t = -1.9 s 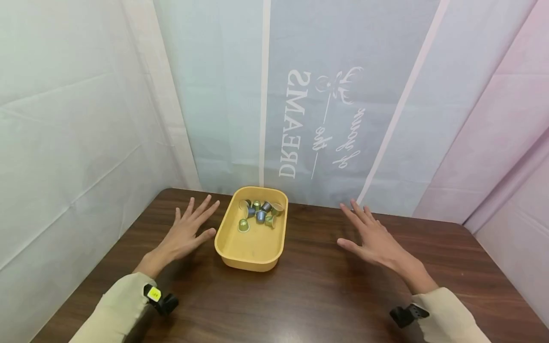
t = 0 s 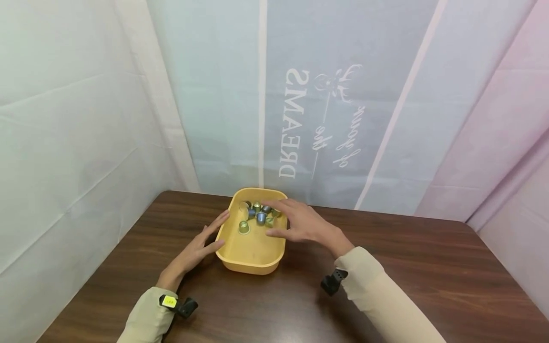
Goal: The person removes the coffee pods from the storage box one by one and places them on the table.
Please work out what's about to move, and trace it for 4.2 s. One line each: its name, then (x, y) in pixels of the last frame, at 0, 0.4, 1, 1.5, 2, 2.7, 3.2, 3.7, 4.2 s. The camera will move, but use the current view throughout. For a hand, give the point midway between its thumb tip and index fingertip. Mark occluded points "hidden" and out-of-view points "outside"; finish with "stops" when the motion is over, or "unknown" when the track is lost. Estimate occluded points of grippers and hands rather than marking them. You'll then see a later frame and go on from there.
green coffee pod: (244, 227) (244, 227) (244, 227) (244, 227) (242, 229) (246, 234) (246, 234) (250, 232) (259, 221)
right hand: (265, 219) (254, 225) (248, 231) (246, 231) (244, 233) (247, 239) (249, 242) (253, 237) (259, 226)

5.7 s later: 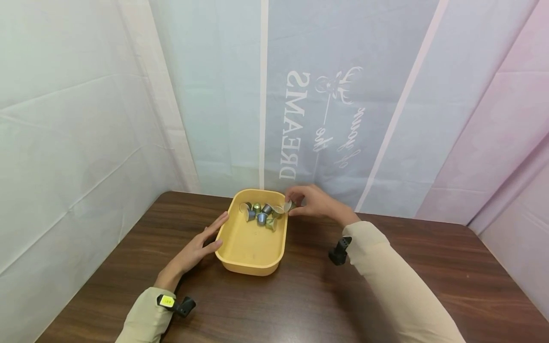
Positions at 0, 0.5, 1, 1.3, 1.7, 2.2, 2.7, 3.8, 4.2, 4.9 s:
green coffee pod: (288, 207) (302, 206) (306, 214) (305, 219) stops
right hand: (292, 210) (306, 212) (310, 218) (309, 224) (308, 226) (309, 227) (307, 226) (309, 219) (302, 215) (275, 217)

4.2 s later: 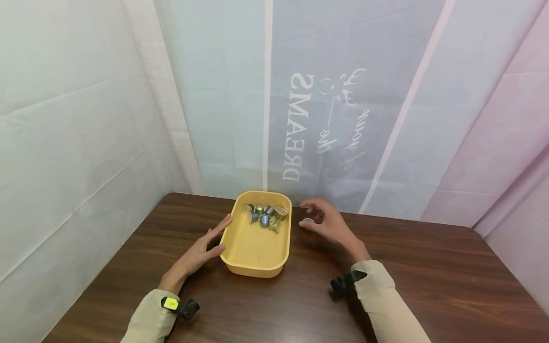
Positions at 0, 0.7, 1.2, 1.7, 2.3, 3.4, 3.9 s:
green coffee pod: (274, 225) (274, 225) (274, 225) (273, 222) (274, 224) (267, 235) (262, 235)
right hand: (305, 217) (279, 219) (274, 224) (272, 230) (276, 233) (271, 238) (267, 238)

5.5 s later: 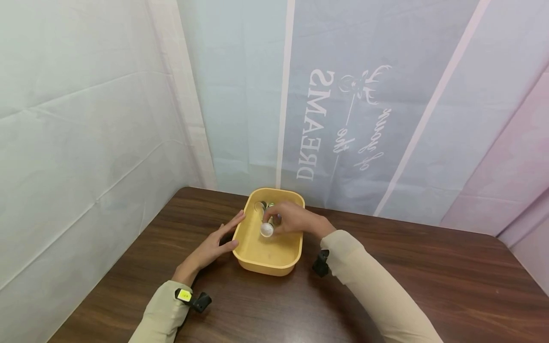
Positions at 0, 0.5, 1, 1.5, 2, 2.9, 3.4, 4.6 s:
green coffee pod: (267, 230) (266, 223) (273, 216) (296, 206) (325, 208) (343, 219) (340, 225) (338, 227)
right hand: (271, 233) (270, 226) (277, 219) (300, 210) (329, 212) (347, 222) (342, 228) (341, 231)

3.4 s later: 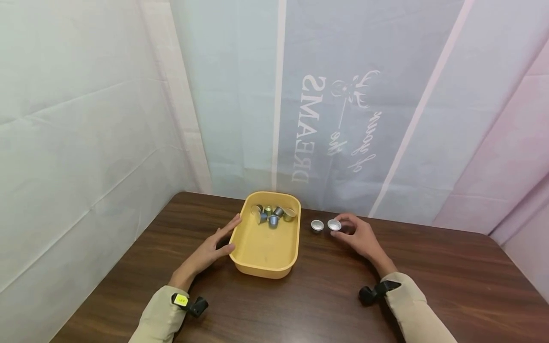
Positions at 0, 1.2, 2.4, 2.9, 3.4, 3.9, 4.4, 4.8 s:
right hand: (338, 229) (337, 232) (336, 231) (338, 229) (344, 216) (323, 210) (305, 208) (295, 213)

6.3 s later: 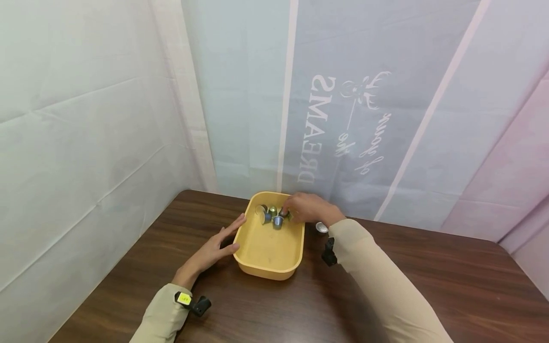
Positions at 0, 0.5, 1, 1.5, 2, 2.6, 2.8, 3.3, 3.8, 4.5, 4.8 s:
green coffee pod: (291, 216) (291, 217) (293, 223) (291, 229) (278, 233) (274, 233) (273, 233) (270, 232) (271, 229) (293, 206) (304, 208)
right hand: (292, 220) (293, 222) (294, 225) (291, 230) (284, 233) (279, 231) (275, 233) (273, 236) (274, 231) (294, 208) (305, 211)

